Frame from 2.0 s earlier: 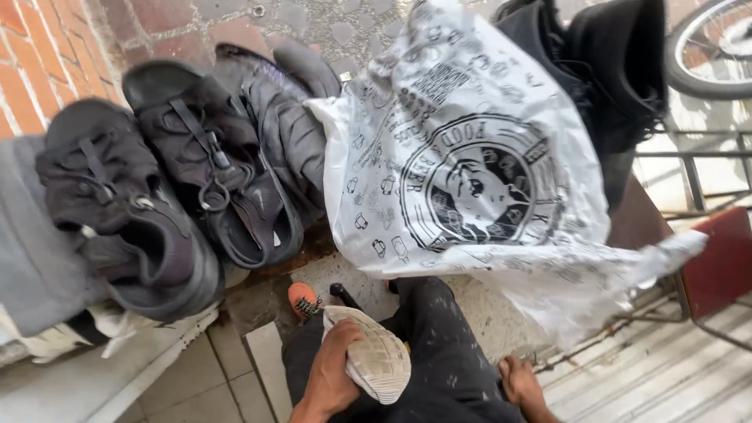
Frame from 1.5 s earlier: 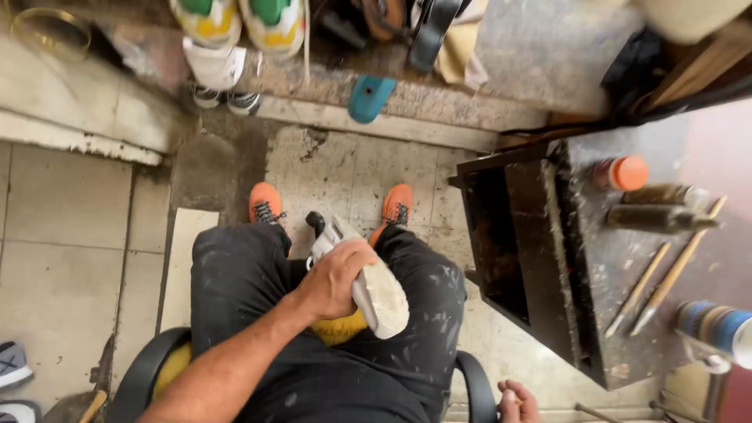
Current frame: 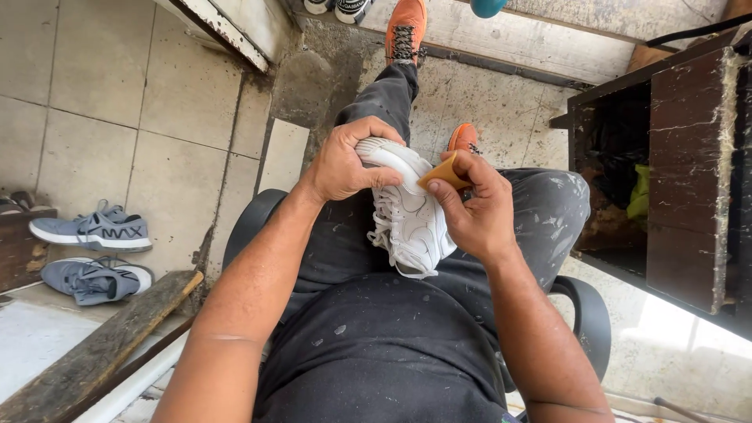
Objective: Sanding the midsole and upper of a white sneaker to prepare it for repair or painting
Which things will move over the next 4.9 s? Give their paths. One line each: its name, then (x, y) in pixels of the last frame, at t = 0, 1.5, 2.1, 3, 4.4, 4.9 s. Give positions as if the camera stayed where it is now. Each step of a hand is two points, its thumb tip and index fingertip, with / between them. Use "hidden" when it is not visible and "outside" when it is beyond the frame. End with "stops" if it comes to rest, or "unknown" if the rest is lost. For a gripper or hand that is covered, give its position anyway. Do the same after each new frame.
white sneaker: (408, 211) (415, 230) (419, 233) (432, 244) (416, 232) (422, 222)
tan sandpaper piece: (443, 174) (435, 165) (451, 188) (454, 197) (445, 206) (446, 220)
left hand: (403, 183)/(399, 144) (437, 209)/(428, 168) (438, 193)/(455, 163) (429, 170)/(455, 169) (417, 164)/(445, 162) (421, 164)/(448, 165)
right hand: (430, 179)/(444, 154) (418, 170)/(427, 178) (437, 177)/(442, 183) (448, 186)/(451, 190) (458, 197)/(461, 199) (431, 205)/(435, 209)

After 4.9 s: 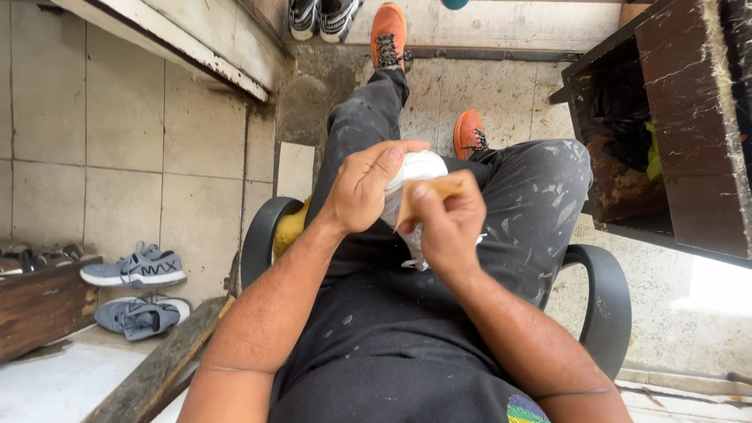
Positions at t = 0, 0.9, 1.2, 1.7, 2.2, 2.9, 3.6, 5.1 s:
white sneaker: (408, 200) (425, 216) (422, 217) (424, 220) (421, 220) (416, 216) (437, 238) (431, 234)
tan sandpaper piece: (430, 194) (450, 152) (451, 150) (421, 167) (417, 160) (450, 186) (475, 230) (471, 222)
left hand: (396, 145)/(424, 143) (399, 160)/(428, 155) (399, 167)/(421, 157) (420, 194)/(428, 156) (416, 190)/(425, 152) (415, 213)/(421, 175) (437, 243)/(444, 213) (431, 240)/(440, 208)
right hand: (412, 182)/(419, 186) (440, 164)/(447, 167) (434, 161)/(434, 165) (411, 166)/(425, 163) (409, 167)/(421, 166) (431, 198)/(437, 168) (458, 228)/(466, 215) (444, 228)/(454, 213)

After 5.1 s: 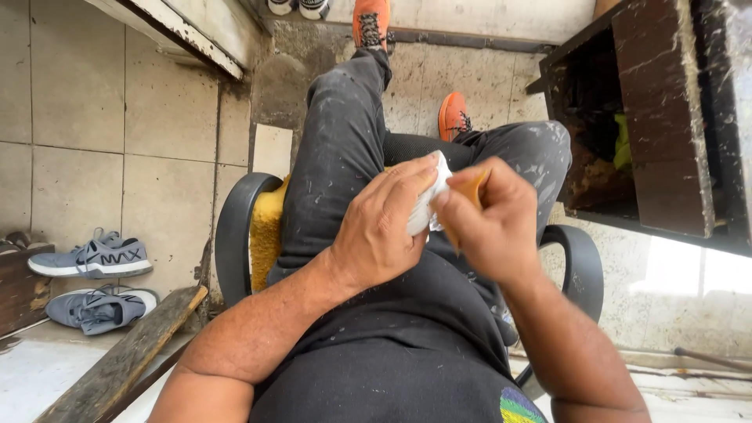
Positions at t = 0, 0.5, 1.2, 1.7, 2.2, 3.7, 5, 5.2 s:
white sneaker: (427, 200) (429, 196) (407, 194) (405, 191) (408, 176) (392, 187) stops
tan sandpaper piece: (464, 190) (463, 191) (434, 158) (445, 142) (454, 128) (383, 179) stops
left hand: (425, 207)/(437, 172) (429, 202)/(440, 166) (423, 186)/(429, 145) (421, 161)/(426, 129) (406, 148)/(395, 83) (345, 124)/(366, 153) (344, 104)/(367, 140) (343, 102)/(366, 139)
right hand: (437, 197)/(447, 182) (438, 200)/(446, 185) (418, 161)/(428, 148) (423, 130)/(422, 135) (452, 115)/(465, 109) (372, 165)/(376, 172) (371, 167)/(375, 173) (369, 159)/(374, 169)

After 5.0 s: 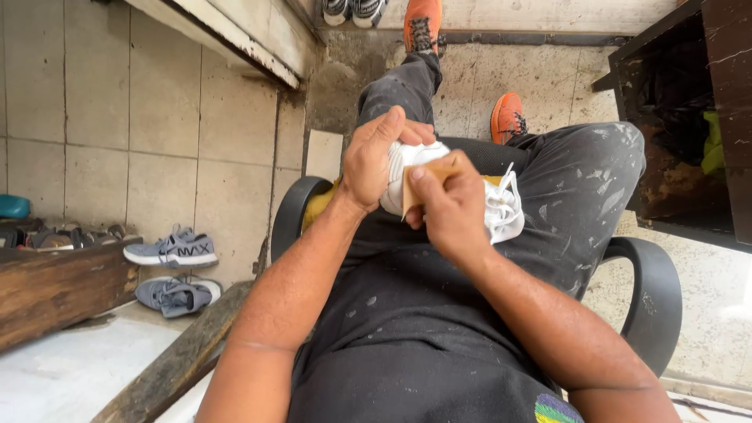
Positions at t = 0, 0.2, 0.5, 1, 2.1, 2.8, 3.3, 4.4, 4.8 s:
white sneaker: (444, 190) (443, 189) (443, 189) (447, 187) (444, 186) (443, 181) (465, 181) (461, 179) (459, 187)
tan sandpaper piece: (425, 182) (427, 184) (422, 189) (428, 185) (435, 178) (470, 175) (470, 126) (444, 147) (500, 108)
left hand: (395, 111)/(416, 146) (394, 110)/(415, 145) (392, 109)/(414, 145) (404, 116)/(421, 151) (398, 97)/(423, 135) (433, 70)/(458, 118) (471, 57)/(482, 111) (462, 54)/(481, 110) (462, 89)/(474, 117)
right hand: (419, 173)/(423, 179) (418, 165)/(423, 175) (413, 172)/(418, 180) (420, 171)/(426, 179) (431, 164)/(433, 170) (467, 165)/(454, 164) (490, 125)/(471, 130) (469, 126)/(447, 143) (487, 105)/(477, 101)

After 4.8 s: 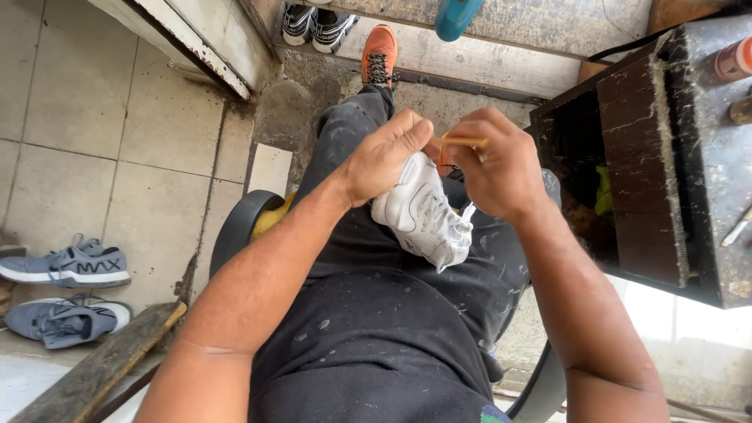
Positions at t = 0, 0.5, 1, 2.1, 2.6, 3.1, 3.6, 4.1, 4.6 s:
white sneaker: (423, 211) (401, 205) (424, 203) (431, 215) (429, 214) (430, 213) (429, 215) (430, 213) (444, 211)
tan sandpaper piece: (463, 143) (427, 191) (395, 225) (477, 163) (465, 162) (470, 155) (477, 155) (470, 161) (506, 116)
left hand: (431, 123)/(438, 148) (409, 146)/(420, 135) (402, 147)/(416, 137) (472, 110)/(470, 133) (455, 111)/(466, 130) (457, 113)/(468, 133) (457, 118)/(467, 138) (460, 116)/(470, 138) (453, 128)/(463, 129)
right hand: (452, 139)/(444, 135) (421, 189)/(436, 165) (389, 224)/(398, 208) (460, 157)/(475, 142) (449, 157)/(458, 150) (462, 143)/(465, 139) (467, 144)/(472, 140) (450, 163)/(454, 157) (514, 104)/(519, 95)

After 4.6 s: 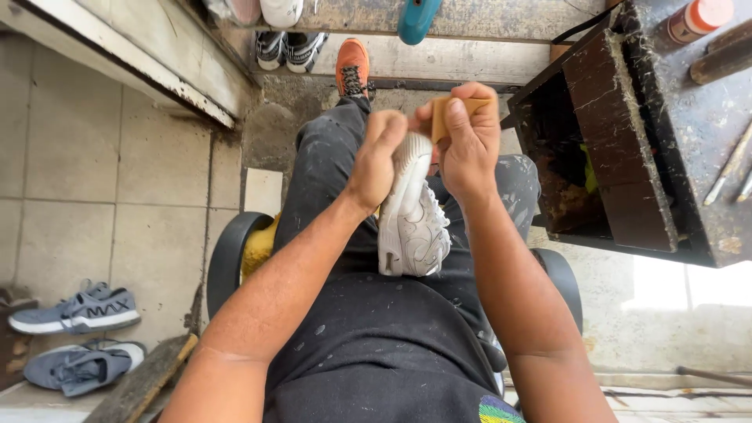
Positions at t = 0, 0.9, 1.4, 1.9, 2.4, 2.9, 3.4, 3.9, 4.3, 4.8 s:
white sneaker: (411, 211) (425, 231) (401, 216) (394, 214) (395, 211) (396, 210) (397, 212) (392, 208) stops
tan sandpaper piece: (454, 115) (410, 111) (403, 113) (406, 174) (397, 158) (396, 156) (393, 155) (389, 149) (385, 168) (383, 171)
left hand: (407, 132)/(419, 132) (412, 167)/(420, 158) (365, 111)/(350, 91) (387, 113)/(396, 136) (376, 110)/(373, 137) (376, 109)/(377, 137) (377, 113)/(384, 122) (368, 108)/(366, 138) (368, 112)/(362, 140) (367, 108)/(374, 133)
right hand: (458, 103)/(462, 94) (399, 108)/(402, 97) (394, 106)/(400, 95) (398, 186)/(395, 164) (392, 163)/(393, 166) (391, 162)/(398, 170) (392, 158)/(389, 161) (386, 156)/(387, 160) (382, 175)/(389, 185) (379, 178)/(395, 184)

